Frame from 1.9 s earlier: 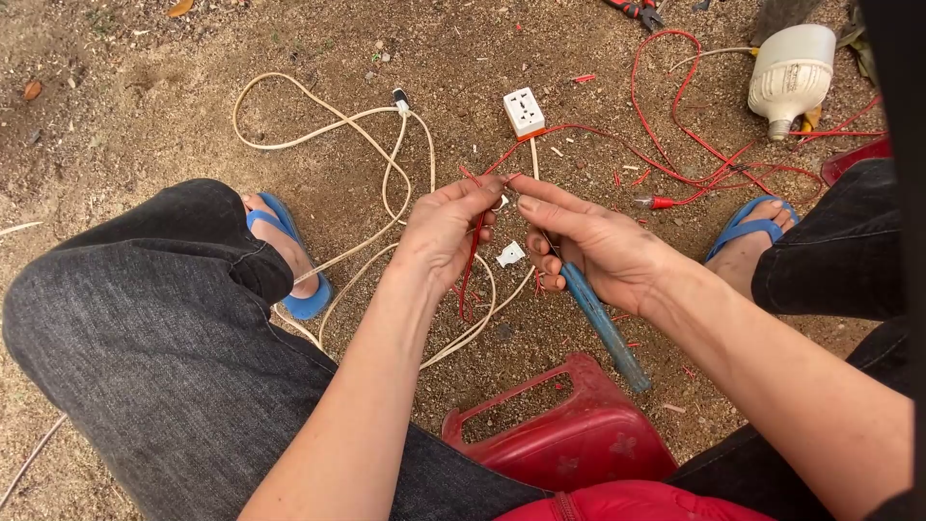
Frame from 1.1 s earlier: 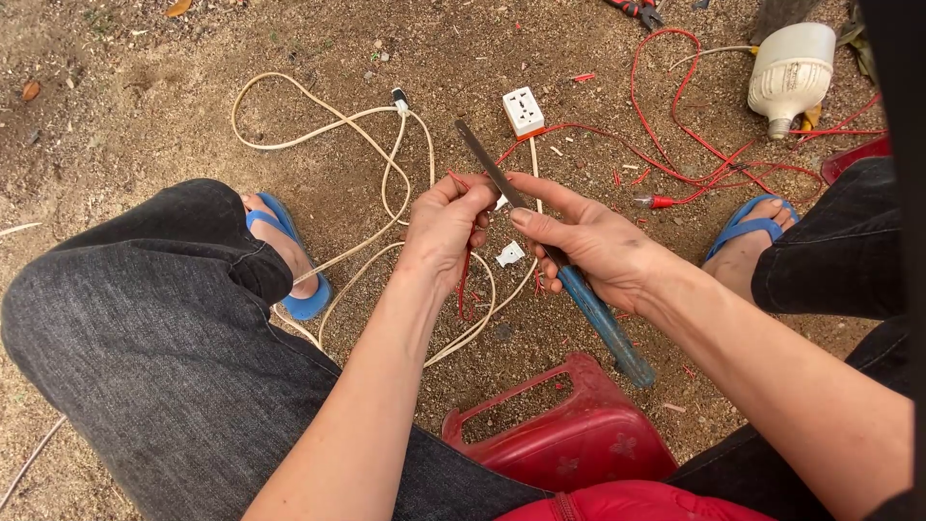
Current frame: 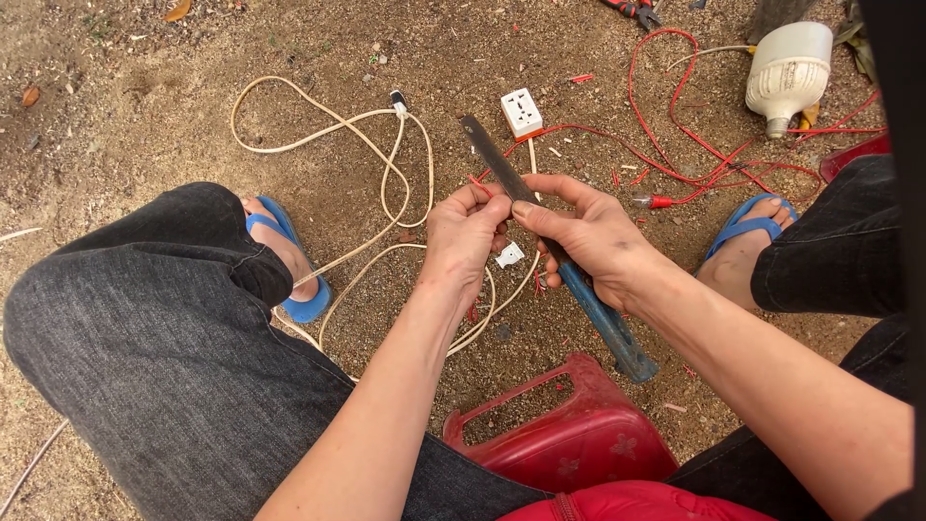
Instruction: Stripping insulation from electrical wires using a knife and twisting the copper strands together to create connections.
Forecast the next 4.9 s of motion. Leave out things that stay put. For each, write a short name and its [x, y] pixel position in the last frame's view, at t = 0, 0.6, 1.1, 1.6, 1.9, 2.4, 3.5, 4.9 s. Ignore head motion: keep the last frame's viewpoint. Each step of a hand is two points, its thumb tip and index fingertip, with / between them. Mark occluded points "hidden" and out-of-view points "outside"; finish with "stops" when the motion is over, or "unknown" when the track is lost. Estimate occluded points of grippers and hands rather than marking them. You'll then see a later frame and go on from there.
knife with blue handle: [561, 259] [585, 239] [574, 254] [572, 252] [567, 261] [564, 266] [569, 261] [585, 251]
left hand: [508, 204]/[509, 196] [504, 194]/[505, 183] [505, 192]/[495, 186] [488, 182]/[493, 183] [488, 190]/[493, 188] [485, 196]/[489, 199] [504, 195]/[498, 198] [504, 197]/[500, 195]
right hand: [522, 206]/[527, 186] [556, 158]/[544, 170] [542, 177]/[518, 186] [536, 179]/[505, 180] [525, 201]/[510, 171] [518, 209]/[510, 173] [526, 195]/[515, 187] [545, 192]/[527, 172]

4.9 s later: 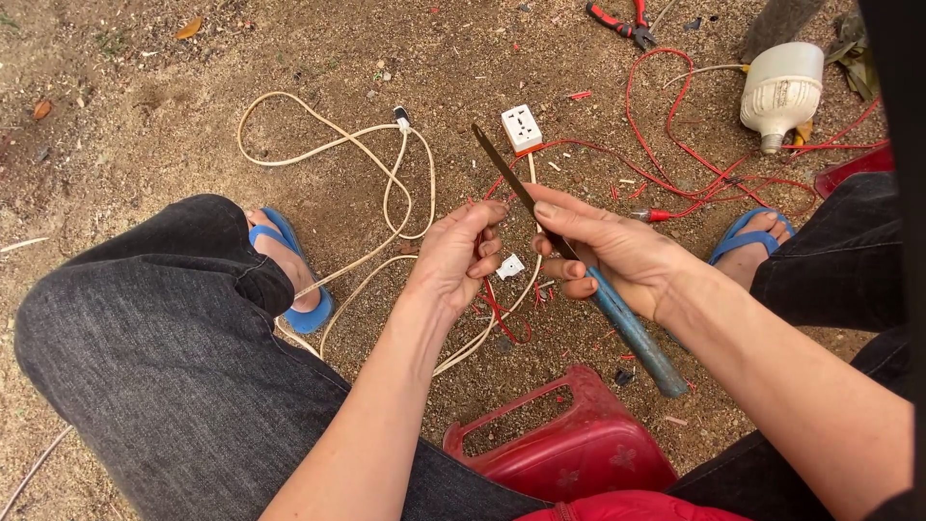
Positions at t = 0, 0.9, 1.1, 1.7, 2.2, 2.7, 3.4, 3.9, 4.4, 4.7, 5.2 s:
knife with blue handle: [582, 263] [643, 240] [650, 254] [588, 262] [604, 249] [582, 255] [576, 276] [583, 260] [580, 251] [580, 248] [581, 243]
left hand: [502, 211]/[498, 209] [486, 196]/[498, 196] [476, 204]/[504, 197] [511, 231]/[536, 231] [502, 200]/[508, 189] [512, 213]/[508, 206] [500, 219]/[509, 215] [506, 205]/[508, 199] [504, 199]/[502, 187] [500, 199]/[502, 184] [487, 189]/[490, 179]
right hand: [543, 205]/[525, 186] [621, 165]/[624, 184] [638, 182]/[657, 180] [548, 198]/[532, 221] [576, 164]/[561, 197] [546, 189]/[517, 187] [531, 223]/[522, 201] [547, 206]/[517, 184] [548, 191]/[518, 174] [551, 187]/[519, 173] [552, 183]/[521, 169]

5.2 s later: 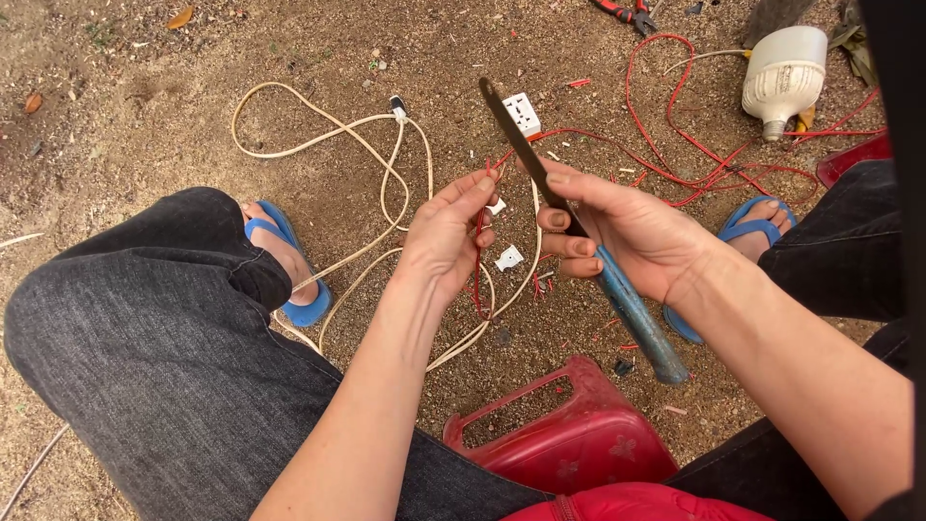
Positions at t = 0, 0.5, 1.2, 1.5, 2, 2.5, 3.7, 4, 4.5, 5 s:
knife with blue handle: [583, 236] [590, 227] [578, 239] [566, 262] [566, 267] stops
left hand: [487, 181]/[490, 171] [478, 177]/[486, 166] [479, 181]/[488, 175] [477, 182]/[483, 183] [485, 180]/[484, 187] [501, 194]/[497, 197] [493, 192]/[490, 191] [498, 191]/[489, 192] [497, 196]/[491, 195] [502, 197]/[495, 197]
right hand: [553, 175]/[522, 161] [571, 158]/[538, 153] [553, 180]/[510, 164] [530, 212]/[497, 180] [526, 217]/[501, 178] [526, 213]/[513, 182] [522, 217]/[522, 184] [520, 219]/[512, 192] stops

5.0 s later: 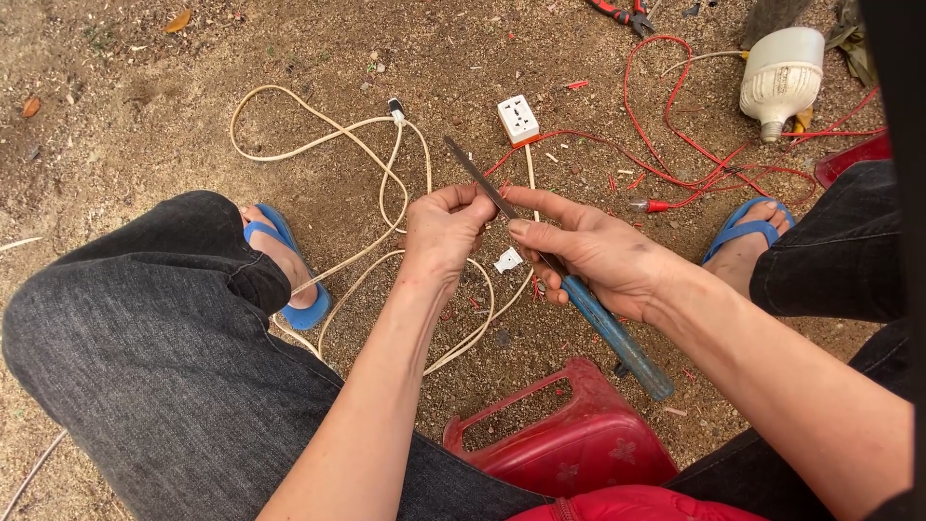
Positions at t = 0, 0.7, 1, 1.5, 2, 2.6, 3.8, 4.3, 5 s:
knife with blue handle: [561, 272] [568, 277] [568, 278] [566, 279] [566, 277] [578, 261] [571, 276] [570, 276] [580, 258]
left hand: [499, 199]/[492, 199] [505, 218]/[502, 219] [503, 221]/[503, 222] [503, 219]/[504, 214] [502, 221]/[504, 213] [502, 218]/[503, 208] [506, 212]/[504, 215] [505, 211]/[503, 214] [507, 215]/[508, 208]
right hand: [519, 221]/[511, 195] [523, 231]/[522, 197] [524, 229]/[529, 191] [518, 230]/[515, 204] [521, 221]/[512, 211] [540, 200]/[531, 210] [519, 232]/[519, 206] [522, 229]/[518, 206] [536, 200]/[526, 193]

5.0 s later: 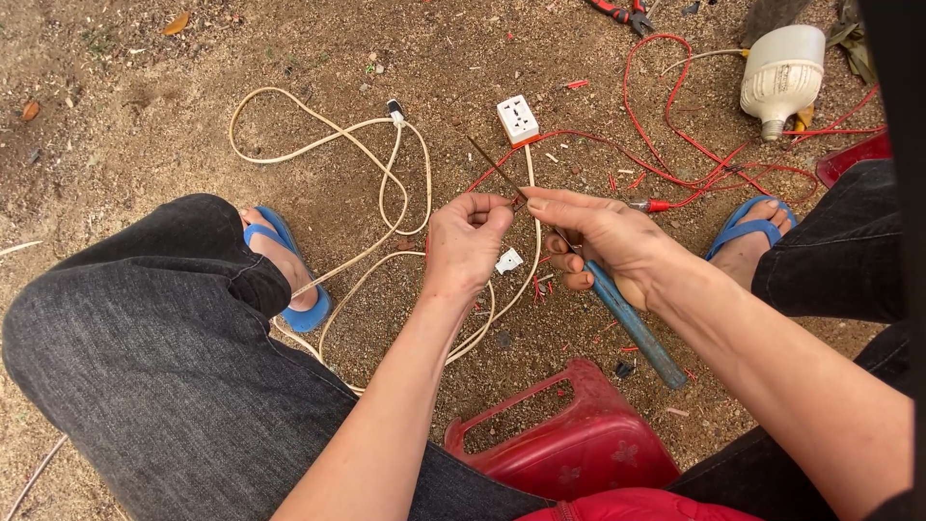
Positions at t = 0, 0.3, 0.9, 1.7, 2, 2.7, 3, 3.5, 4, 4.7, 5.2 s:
knife with blue handle: [582, 259] [671, 234] [584, 245] [587, 258] [573, 275] [571, 274] [572, 272] [573, 274] [569, 277] stops
left hand: [508, 216]/[509, 208] [502, 220]/[504, 210] [497, 199]/[495, 188] [496, 189]/[499, 182] [495, 206]/[492, 199] [498, 217]/[503, 210] [499, 213]/[508, 210] [496, 213]/[514, 228] [493, 213]/[517, 220] [504, 202]/[519, 220] [502, 208]/[514, 236]
right hand: [537, 200]/[527, 193] [641, 141]/[639, 147] [545, 174]/[523, 193] [543, 186]/[524, 193] [514, 215]/[504, 189] [519, 231]/[517, 192] [522, 228]/[516, 192] [520, 232]/[513, 195] [520, 227]/[513, 193] [516, 230]/[517, 187] [515, 234]/[515, 191]

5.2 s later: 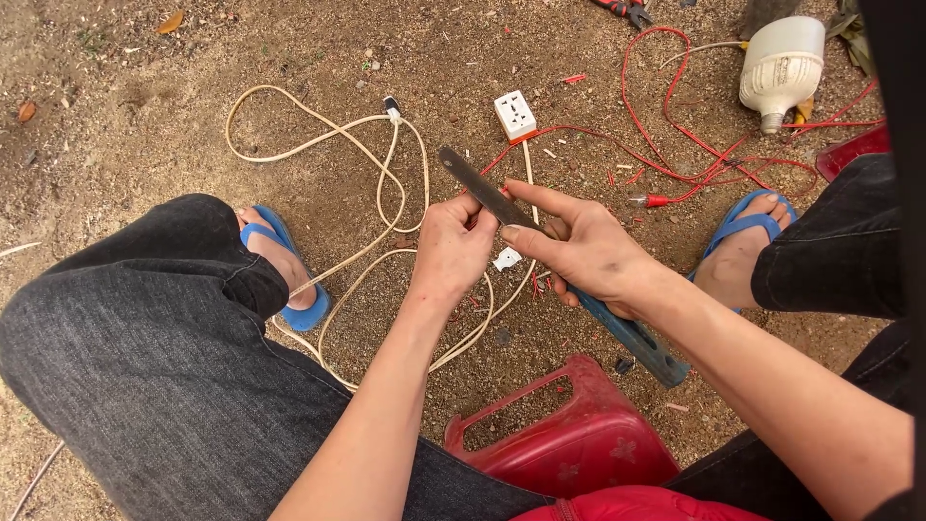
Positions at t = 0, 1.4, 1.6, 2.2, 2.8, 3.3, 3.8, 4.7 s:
knife with blue handle: [569, 282] [587, 250] [591, 245] [604, 250] [647, 233] [590, 248] [585, 261] [569, 270]
left hand: [499, 207]/[513, 236] [498, 210]/[522, 205] [499, 211]/[523, 206] [503, 215]/[528, 212] [468, 196]/[495, 182] [482, 213]/[502, 206] [482, 216]/[498, 212] [480, 208]/[489, 209]
right hand: [513, 234]/[513, 190] [542, 187]/[527, 181] [553, 179]/[535, 178] [550, 186]/[537, 184] [606, 165]/[626, 146] [535, 190]/[520, 196] [529, 202]/[509, 189] [516, 212]/[506, 197]

